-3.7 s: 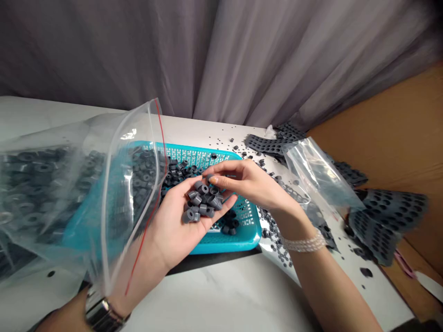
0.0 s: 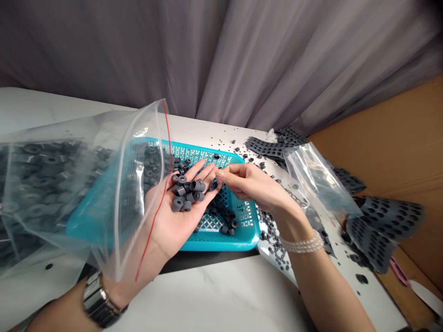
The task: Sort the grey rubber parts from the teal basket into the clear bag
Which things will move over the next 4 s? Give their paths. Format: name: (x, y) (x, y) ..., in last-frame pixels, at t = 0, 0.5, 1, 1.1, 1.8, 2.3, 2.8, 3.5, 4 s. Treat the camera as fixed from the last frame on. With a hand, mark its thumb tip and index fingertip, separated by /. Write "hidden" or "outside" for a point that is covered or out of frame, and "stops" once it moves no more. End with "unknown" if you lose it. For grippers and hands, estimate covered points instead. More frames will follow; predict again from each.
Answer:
few grey rubber rings: (243, 172) (245, 171) (244, 171) (244, 170) (243, 169) (235, 184) (236, 180) (237, 173) (231, 190)
left hand: (182, 173)/(199, 160) (182, 173)/(201, 162) (182, 176)/(189, 159) (183, 176)/(191, 159) (186, 174)/(199, 169) (188, 174)/(201, 162) (185, 170)/(195, 157) (180, 169)/(201, 160) (182, 169)/(194, 154)
right hand: (216, 173)/(227, 186) (248, 161)/(245, 164) (203, 179)/(201, 185) (209, 171)/(207, 181) (242, 158)/(248, 165) (220, 163)/(222, 168) (208, 174)/(211, 176) (236, 158)/(233, 167) (203, 194)/(197, 190)

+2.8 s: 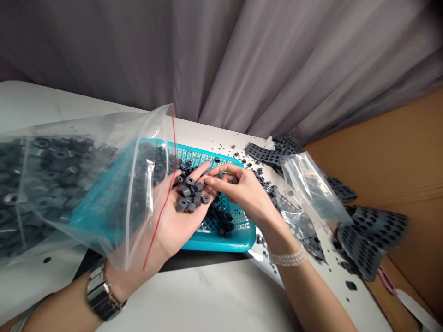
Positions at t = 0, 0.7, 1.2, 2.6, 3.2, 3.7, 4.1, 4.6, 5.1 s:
few grey rubber rings: (235, 183) (237, 176) (231, 192) hidden hidden hidden hidden hidden hidden
left hand: (187, 171)/(197, 159) (183, 170)/(203, 163) (184, 170)/(197, 157) (185, 166)/(203, 156) (188, 167)/(212, 160) (190, 169)/(211, 162) (183, 168)/(200, 158) (180, 169)/(202, 161) (181, 171)/(201, 162)
right hand: (209, 176)/(212, 178) (236, 162)/(234, 171) (204, 195)/(199, 191) (217, 158)/(212, 154) (216, 178)/(215, 180) (233, 175)/(230, 171) (205, 190)/(204, 185) (223, 172)/(221, 173) (227, 182)/(211, 168)

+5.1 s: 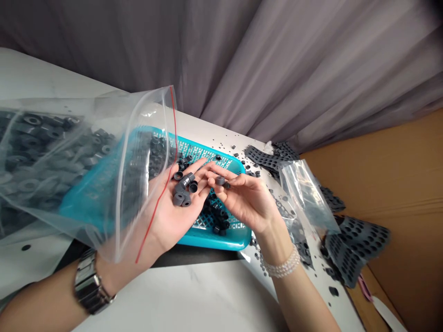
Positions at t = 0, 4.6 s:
right hand: (227, 181)/(213, 165) (214, 176)/(216, 186)

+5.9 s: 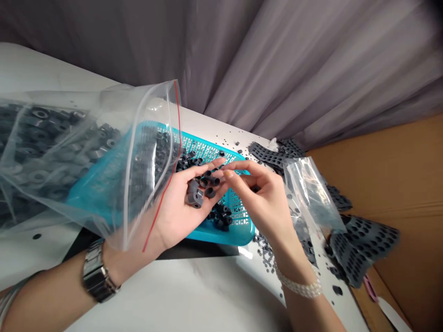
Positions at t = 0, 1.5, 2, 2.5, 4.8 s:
large clear zip bag: (89, 159) (89, 159) (89, 159) (89, 159) (71, 163)
left hand: (210, 168)/(220, 155) (206, 168)/(215, 152) (207, 165)/(217, 156) (199, 165)/(212, 157) (211, 175)/(220, 175)
right hand: (224, 171)/(221, 175) (221, 176)/(221, 177) (194, 199)/(202, 195) (211, 183)/(209, 185) outside

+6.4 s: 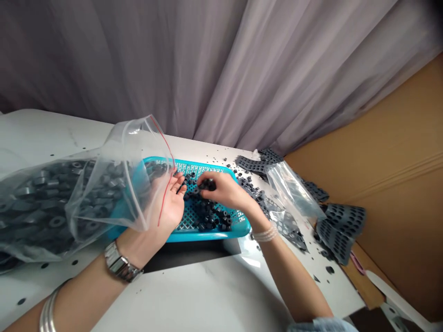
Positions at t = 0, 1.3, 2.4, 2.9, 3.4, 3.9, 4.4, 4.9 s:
handful of grey rubber parts: (208, 185) (195, 193) (195, 193) (195, 193) (196, 194) (196, 194) (197, 194) (202, 195)
small grey rubber ring: hidden hidden (228, 190) (225, 191) (221, 192) (223, 190) (234, 197) (233, 200)
left hand: (178, 178)/(176, 169) (189, 181)/(198, 172) (190, 183)/(200, 172) (190, 182)/(199, 172) (192, 183)/(201, 172) (191, 184)/(201, 173) (192, 183)/(201, 172) (197, 183)/(209, 174)
right hand: (204, 191)/(196, 188) (217, 193)/(219, 184) (230, 187)/(230, 190) (223, 196)/(227, 191) (223, 191)/(225, 195) (226, 189)/(229, 193) (236, 190)/(238, 192) (227, 188)/(228, 196)

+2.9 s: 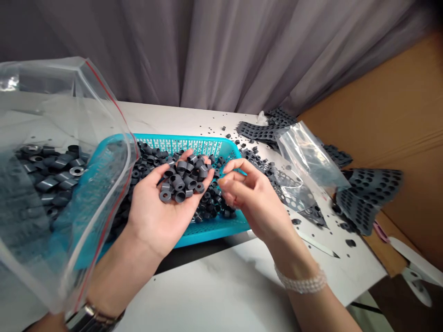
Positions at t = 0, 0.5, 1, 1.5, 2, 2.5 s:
small grey rubber ring: (221, 175) (216, 177) (219, 174) (236, 181) (234, 185) (234, 188)
left hand: (172, 166)/(185, 149) (175, 166)/(188, 149) (174, 167)/(188, 150) (175, 167)/(188, 149) (183, 166)/(199, 150) (180, 166)/(196, 148)
right hand: (220, 181)/(225, 174) (219, 176)/(222, 180) (224, 172)/(229, 176) (238, 170)/(242, 173) (225, 169)/(227, 181) (226, 166)/(226, 182)

